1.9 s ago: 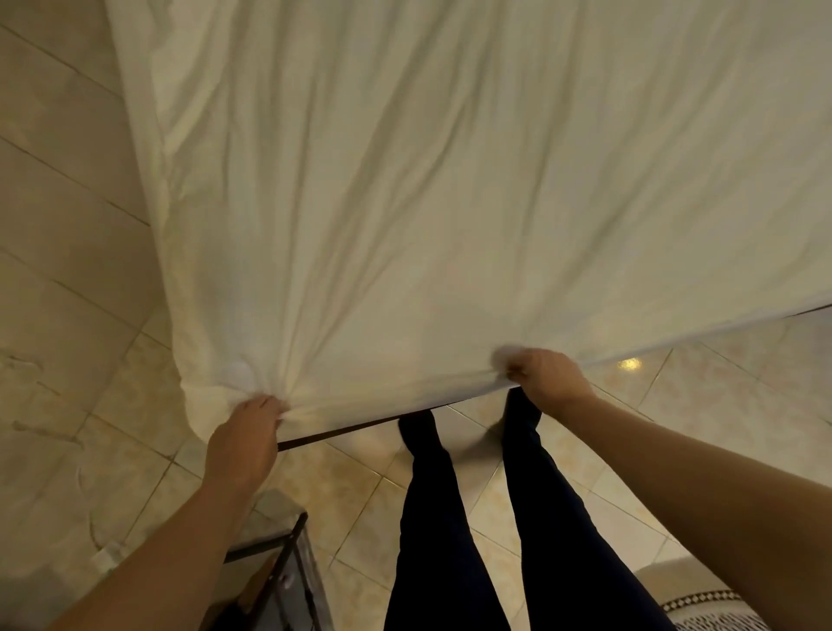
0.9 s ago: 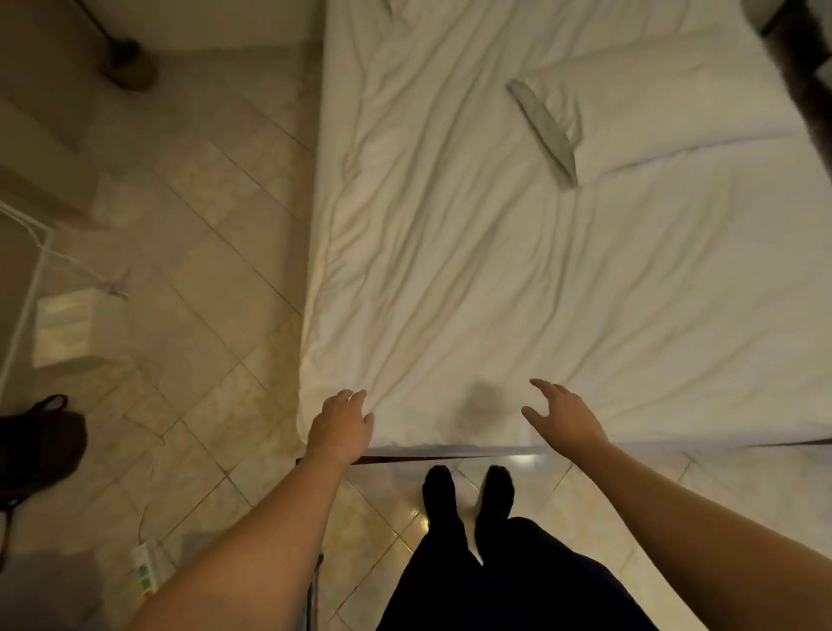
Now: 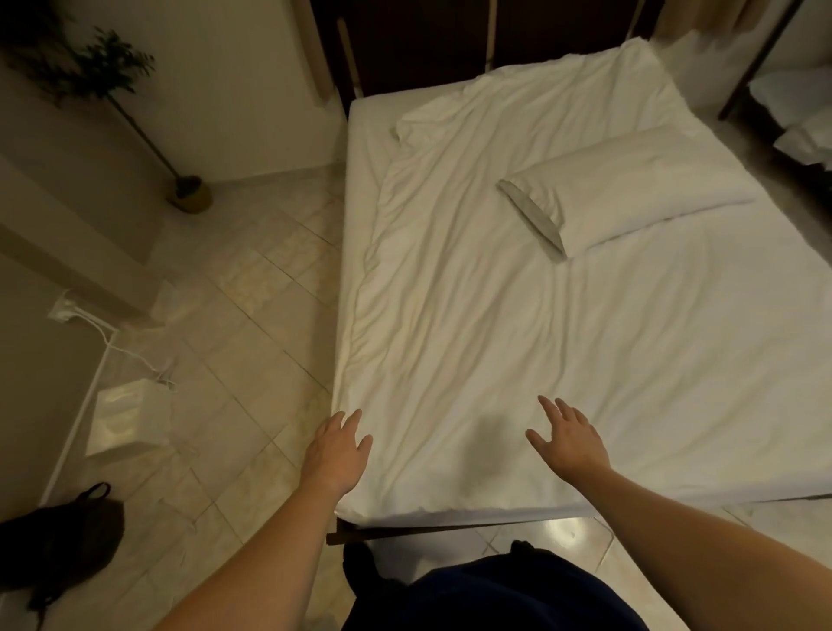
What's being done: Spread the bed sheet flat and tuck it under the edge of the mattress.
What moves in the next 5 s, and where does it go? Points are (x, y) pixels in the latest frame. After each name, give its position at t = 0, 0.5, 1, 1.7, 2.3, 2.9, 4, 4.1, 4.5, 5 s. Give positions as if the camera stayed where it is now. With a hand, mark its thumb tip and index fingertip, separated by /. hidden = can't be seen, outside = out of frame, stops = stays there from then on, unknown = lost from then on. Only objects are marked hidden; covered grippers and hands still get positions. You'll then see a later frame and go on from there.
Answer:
left hand: (367, 432)/(355, 408) (300, 386)/(304, 362) (296, 363)/(300, 343) (246, 281)/(261, 267) (210, 238)/(222, 221) (244, 184)/(249, 172) (260, 94)/(267, 88) (269, 88)/(277, 82) (304, 72)/(311, 68) (355, 71)/(365, 71)
right hand: (529, 429)/(545, 396) (449, 409)/(479, 383) (430, 411)/(461, 389) (342, 357)/(382, 347) (308, 281)/(343, 270) (331, 214)/(361, 206) (324, 128)/(349, 127) (334, 123)/(358, 123) (361, 104)/(384, 105) (373, 113)/(392, 118)

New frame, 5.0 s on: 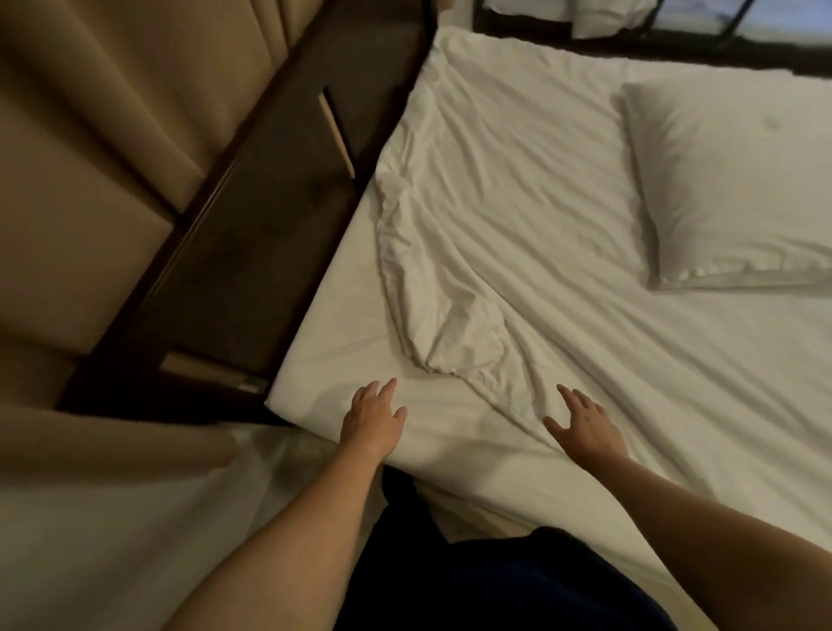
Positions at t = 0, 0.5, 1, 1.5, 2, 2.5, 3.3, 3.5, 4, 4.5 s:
white bed sheet: (637, 306) (637, 306) (637, 306) (524, 295) (512, 294) (494, 317) (635, 334) stops
left hand: (403, 403)/(391, 376) (375, 357)/(374, 340) (397, 358)/(404, 346) (406, 343)/(412, 337) (279, 341)/(281, 344) (255, 376)/(257, 368) (314, 378)/(325, 365) (332, 374)/(340, 358) (377, 371)/(382, 345) (505, 421)/(503, 387)
right hand: (547, 418)/(563, 385) (484, 405)/(506, 384) (467, 388)/(475, 375) (482, 392)/(488, 386) (452, 427)/(452, 431) (416, 462)/(416, 460) (429, 430)/(442, 416) (452, 431)/(469, 412) (530, 463)/(554, 435) (683, 526)/(707, 490)

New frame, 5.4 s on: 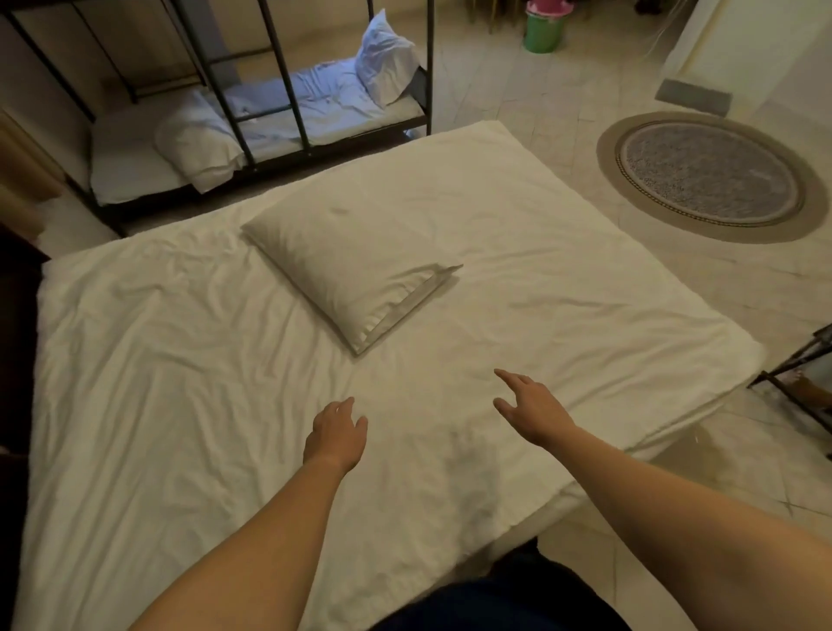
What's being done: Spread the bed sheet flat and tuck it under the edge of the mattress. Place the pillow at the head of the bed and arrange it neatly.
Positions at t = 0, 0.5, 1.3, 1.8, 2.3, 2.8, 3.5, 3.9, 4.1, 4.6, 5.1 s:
white pillow: (348, 254) (348, 254) (348, 254) (352, 249) (387, 266) (407, 327) (400, 326) (401, 322) (402, 320) (423, 311) (440, 341)
left hand: (362, 414)/(349, 398) (388, 373)/(369, 369) (353, 316)/(331, 320) (346, 305)/(353, 313) (352, 304)/(358, 315) (403, 424)/(405, 423) (373, 315)/(339, 318) (375, 322)/(338, 331) (375, 316)/(340, 328) (398, 307)/(365, 308) (406, 328)/(362, 325)
right hand: (497, 400)/(497, 370) (499, 322)/(491, 301) (431, 268)/(437, 252) (426, 253)/(427, 252) (461, 245)/(462, 246) (507, 337)/(504, 341) (415, 285)/(420, 263) (415, 285)/(420, 267) (414, 284)/(420, 266) (432, 277)/(444, 259) (448, 297)/(455, 267)

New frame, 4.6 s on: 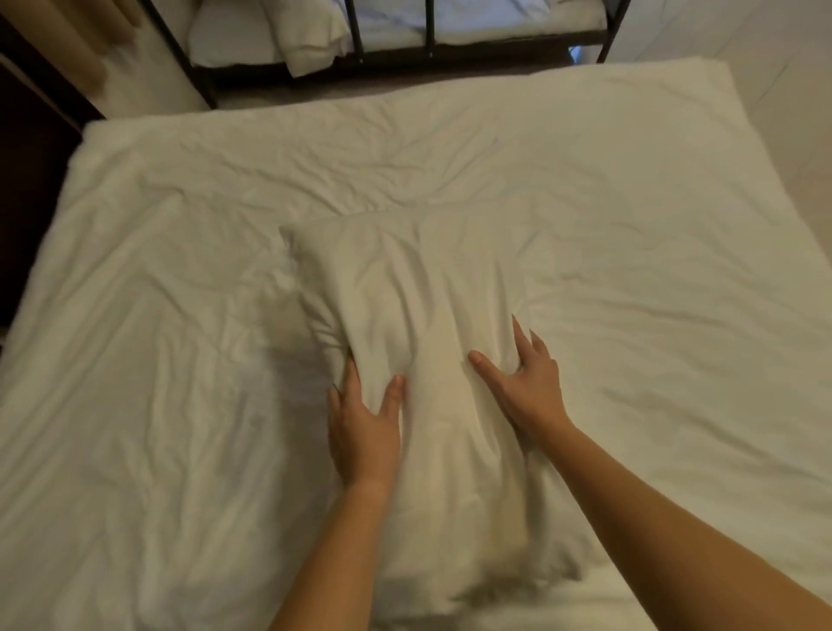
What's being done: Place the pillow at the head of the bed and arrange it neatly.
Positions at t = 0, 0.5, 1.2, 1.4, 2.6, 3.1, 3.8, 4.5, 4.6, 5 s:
white pillow: (439, 397) (400, 550) outside outside outside outside outside stops
left hand: (399, 378)/(351, 356) (327, 530)/(243, 484) outside outside outside outside outside (38, 605)/(50, 507) (120, 589)/(131, 494) (420, 581)/(420, 484)
right hand: (474, 351)/(514, 313) (442, 500)/(502, 401) outside/(5, 562) outside outside outside/(23, 323) outside/(33, 376) outside/(326, 569) outside/(408, 582) outside

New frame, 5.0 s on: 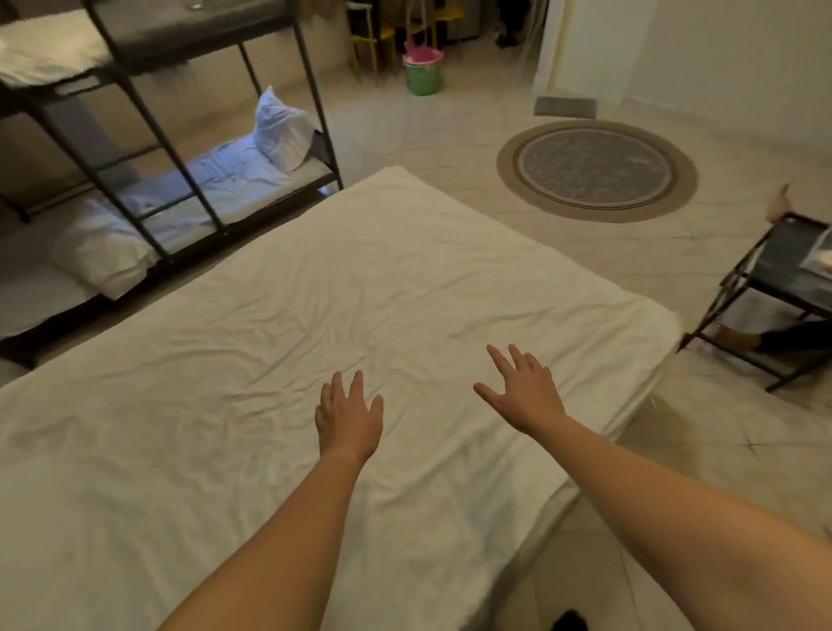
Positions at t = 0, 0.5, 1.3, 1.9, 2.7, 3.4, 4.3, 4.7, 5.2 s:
white bed sheet: (299, 397) (299, 397) (299, 397) (299, 397) (299, 397) (503, 221) (483, 310) (470, 332) (456, 385)
left hand: (376, 396)/(356, 373) (507, 333)/(480, 319) (547, 257)/(526, 252) (531, 224)/(514, 220) (540, 228)/(525, 224) (520, 243)/(521, 238) (442, 267)/(440, 265) (411, 299)/(413, 292) (369, 347)/(368, 337)
right hand: (476, 383)/(493, 345) (616, 334)/(622, 303) (651, 279)/(656, 261) (627, 271)/(628, 259) (613, 287)/(615, 274) (621, 295)/(620, 299) (621, 348)/(605, 351) (615, 390)/(598, 394) (602, 479)/(572, 476)

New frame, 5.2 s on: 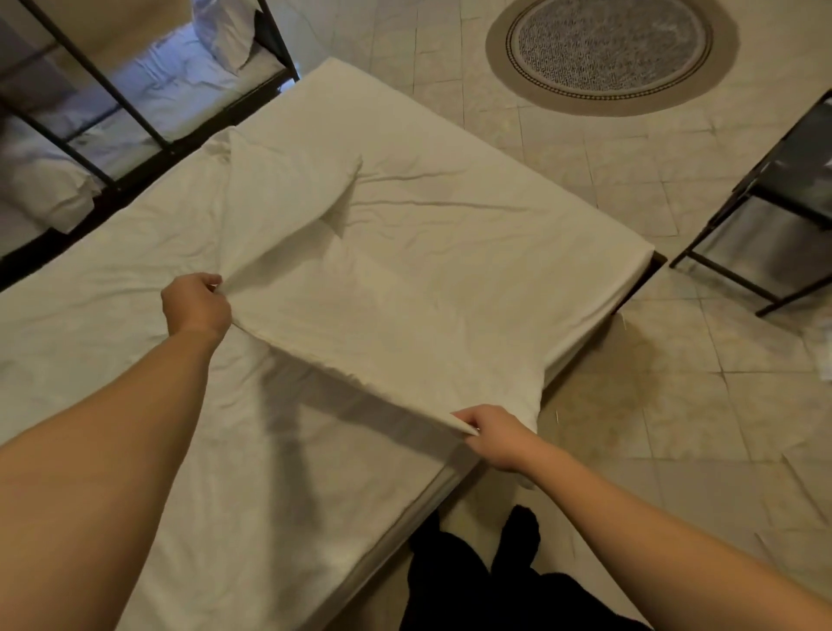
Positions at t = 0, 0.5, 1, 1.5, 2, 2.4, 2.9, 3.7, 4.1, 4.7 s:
white bed sheet: (312, 338) (235, 382) (187, 444) (120, 488) (112, 526) (109, 541) (109, 539) (81, 522) (68, 495) (68, 495)
left hand: (212, 295)/(217, 282) (58, 373)/(67, 358) outside outside outside outside outside outside outside outside
right hand: (473, 439)/(442, 435) (282, 541)/(264, 546) outside outside outside outside outside outside outside outside

